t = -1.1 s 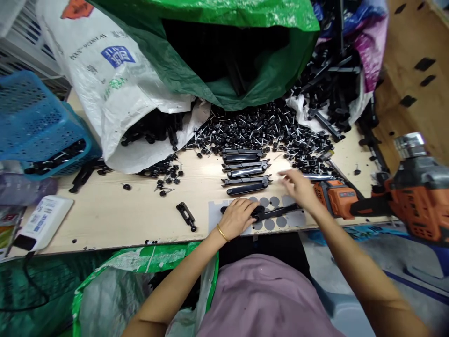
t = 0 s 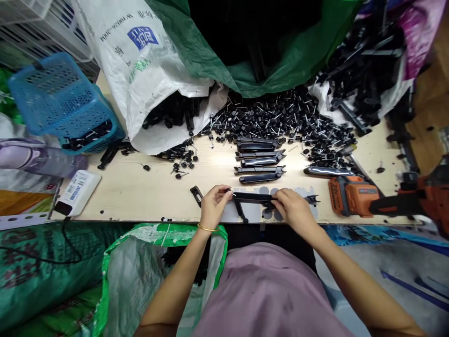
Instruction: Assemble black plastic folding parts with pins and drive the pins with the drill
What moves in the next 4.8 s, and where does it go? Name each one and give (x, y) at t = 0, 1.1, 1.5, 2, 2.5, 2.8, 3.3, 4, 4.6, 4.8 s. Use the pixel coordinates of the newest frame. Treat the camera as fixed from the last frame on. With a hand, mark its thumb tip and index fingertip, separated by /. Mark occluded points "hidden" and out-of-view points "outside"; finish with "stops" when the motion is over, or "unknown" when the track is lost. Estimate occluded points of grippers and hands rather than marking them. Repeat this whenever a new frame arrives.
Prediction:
black plastic folding arm assembly: (265, 198) (272, 205) (273, 207) (267, 204) (269, 202) (269, 202) (279, 221) (270, 231) (269, 231) (269, 224)
left hand: (232, 193)/(231, 190) (241, 212)/(231, 194) (242, 211)/(230, 193) (255, 215)/(256, 194) (262, 217)/(263, 194) (263, 214)/(263, 192) (276, 231)/(275, 221) (254, 235)/(271, 222) (254, 239)/(265, 217) (266, 246)/(271, 216)
right hand: (275, 202)/(273, 201) (249, 203)/(235, 195) (247, 204)/(235, 196) (280, 214)/(277, 199) (284, 209)/(272, 200) (276, 209)/(272, 195) (294, 202)/(283, 207) (268, 214)/(271, 220) (267, 214)/(266, 221) (279, 199)/(275, 208)

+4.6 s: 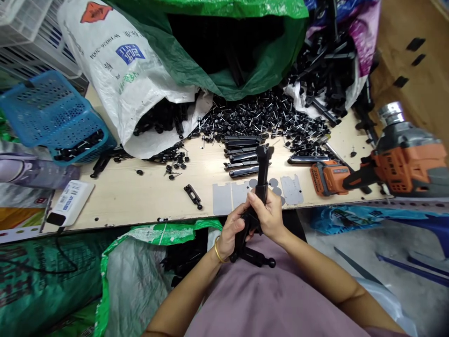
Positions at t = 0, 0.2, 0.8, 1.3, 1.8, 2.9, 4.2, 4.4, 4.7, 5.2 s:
black plastic folding arm assembly: (255, 211) (255, 206) (242, 192) (252, 253) (255, 221) (255, 187) (249, 187) stops
short black ball-end link: (193, 197) (193, 197) (193, 197) (193, 197) (193, 197) (193, 197) (237, 206) (244, 206) (237, 203) (197, 196)
black plastic channel piece: hidden hidden hidden hidden hidden hidden (288, 182) (288, 190) (295, 176) (205, 190)
left hand: (241, 218)/(252, 202) (252, 222)/(257, 200) (236, 206)/(236, 187) (247, 278)/(253, 247) (254, 241)/(250, 207) (263, 192)/(263, 176) (241, 210)/(237, 199) (251, 208)/(249, 200) (241, 205)/(240, 200) (200, 196)/(199, 191)
right hand: (249, 193)/(250, 202) (260, 182)/(259, 192) (255, 197)/(257, 190) (256, 270)/(263, 272) (264, 209)/(235, 202) (229, 89)/(232, 81) (293, 188)/(288, 177) (298, 189)/(289, 183) (290, 181)/(303, 180) (214, 199)/(203, 184)

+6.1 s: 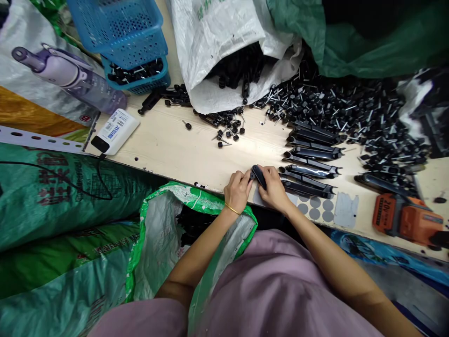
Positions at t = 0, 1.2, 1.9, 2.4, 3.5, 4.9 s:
short black ball-end link: (250, 176) (253, 174) (251, 170) (250, 171) hidden (262, 227)
left hand: (252, 180)/(252, 169) (255, 175)/(254, 168) (255, 170)/(259, 161) (254, 170)/(259, 160) (262, 176)/(262, 169) (267, 190)/(267, 183)

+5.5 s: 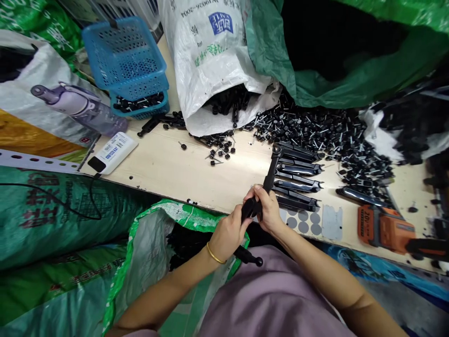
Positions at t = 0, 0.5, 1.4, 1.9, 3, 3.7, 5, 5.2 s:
short black ball-end link: (248, 256) (247, 259) (218, 201) (214, 197) (214, 201) (218, 204) (194, 203) (194, 204)
black plastic channel piece: (248, 211) (246, 214) (230, 176) (223, 180) (221, 182) (222, 184) (211, 188) (210, 188)
long black forked arm: (271, 175) (266, 176) (256, 167) (255, 167) (258, 162) (258, 165) (255, 170) (255, 170)
metal pin with black knob: hidden hidden hidden hidden (196, 184) (203, 190) hidden hidden
left hand: (250, 218)/(246, 208) (239, 222)/(239, 211) (234, 180)/(231, 170) (216, 149)/(220, 147) (201, 186)/(196, 181) (209, 199)/(206, 191) (214, 196)/(198, 185) (215, 196)/(198, 184)
right hand: (256, 185)/(255, 200) (253, 187)/(255, 203) (305, 132)/(306, 125) (309, 131)/(308, 124) (237, 173)/(236, 173) (242, 186)/(234, 168) (214, 189)/(199, 180) (215, 190)/(201, 182)

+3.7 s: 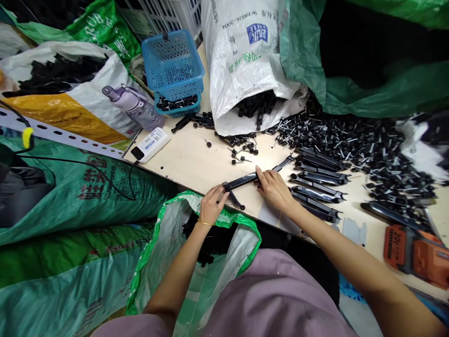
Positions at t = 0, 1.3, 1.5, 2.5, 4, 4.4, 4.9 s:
short black ball-end link: (236, 200) (214, 196) (213, 197) (257, 272) (321, 315) (306, 309) (324, 269)
black plastic channel piece: (241, 182) (230, 184) (229, 185) (255, 248) (319, 271) (311, 265) (338, 236)
long black forked arm: (279, 168) (275, 172) (275, 172) (290, 228) (377, 222) (364, 214) (419, 234)
left hand: (229, 194)/(227, 186) (233, 192)/(219, 180) (234, 192)/(219, 179) (287, 223)/(284, 229) (329, 250)/(333, 249) (315, 234)/(326, 248) (333, 263)/(353, 230)
right hand: (261, 186)/(256, 168) (234, 185)/(222, 175) (235, 186)/(223, 177) (309, 220)/(301, 222) (403, 234)/(376, 242) (393, 224)/(366, 234) outside/(406, 231)

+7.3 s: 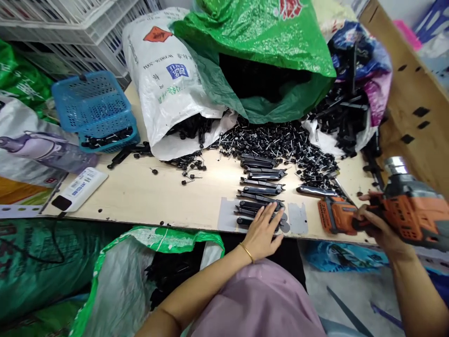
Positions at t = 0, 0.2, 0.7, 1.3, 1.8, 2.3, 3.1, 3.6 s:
orange cordless drill: (386, 212) (349, 196) (262, 158) (260, 162) (272, 176) (273, 196) (264, 219) (270, 245)
left hand: (281, 231)/(284, 207) (288, 186)/(277, 165) (283, 175)/(273, 165) (285, 176)/(273, 170) (284, 185)/(281, 180) (292, 201)/(285, 195) (286, 217)/(283, 210) (285, 230)/(282, 215)

